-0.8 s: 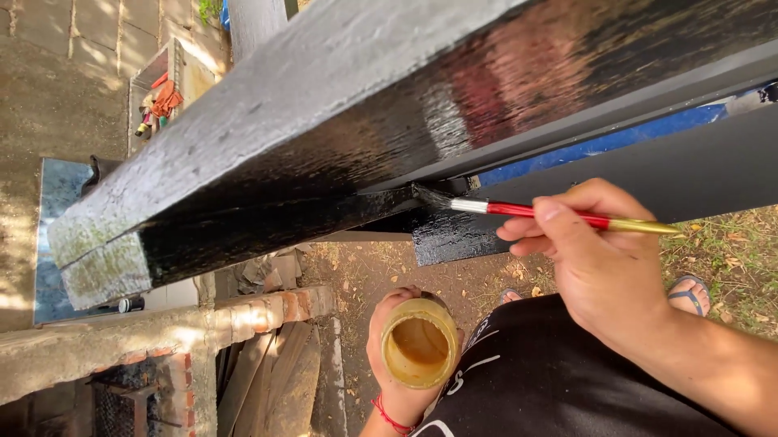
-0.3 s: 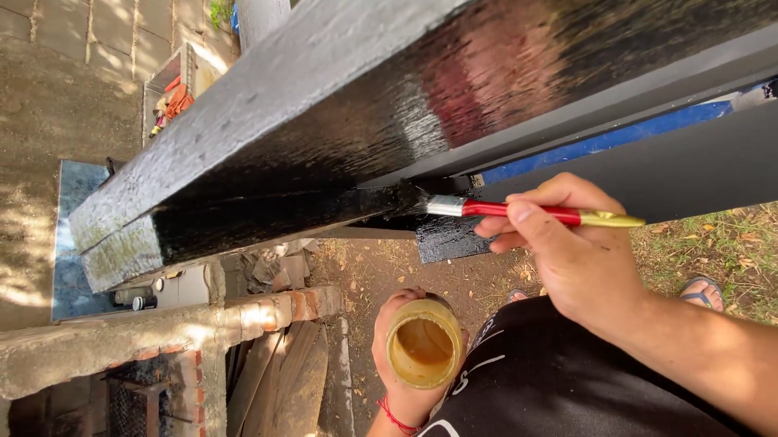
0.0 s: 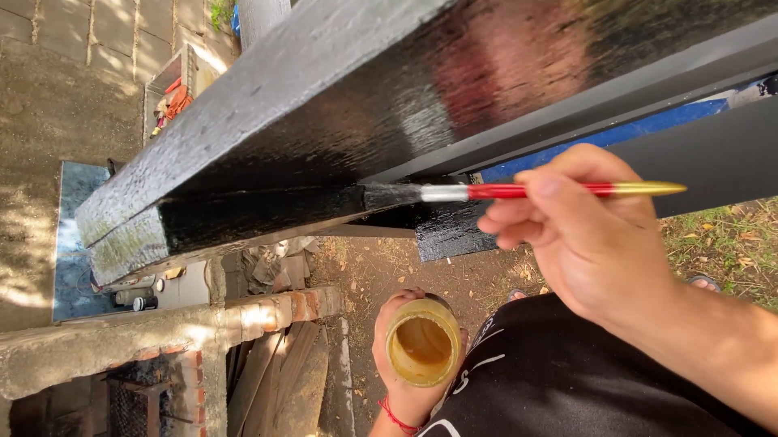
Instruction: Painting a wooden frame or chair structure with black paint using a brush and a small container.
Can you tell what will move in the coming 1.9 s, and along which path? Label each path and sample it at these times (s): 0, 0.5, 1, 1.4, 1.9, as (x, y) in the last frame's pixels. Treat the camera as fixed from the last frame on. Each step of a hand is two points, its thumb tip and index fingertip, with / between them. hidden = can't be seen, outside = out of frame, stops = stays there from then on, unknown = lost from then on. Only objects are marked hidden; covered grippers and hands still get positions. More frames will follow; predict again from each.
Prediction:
red and gold paintbrush: (523, 191) (545, 188) (552, 185) (510, 185) (529, 189)
right hand: (529, 182)/(527, 191) (542, 173)/(543, 187) (532, 180)/(531, 185) (520, 171)/(517, 184) (524, 179)/(528, 192)

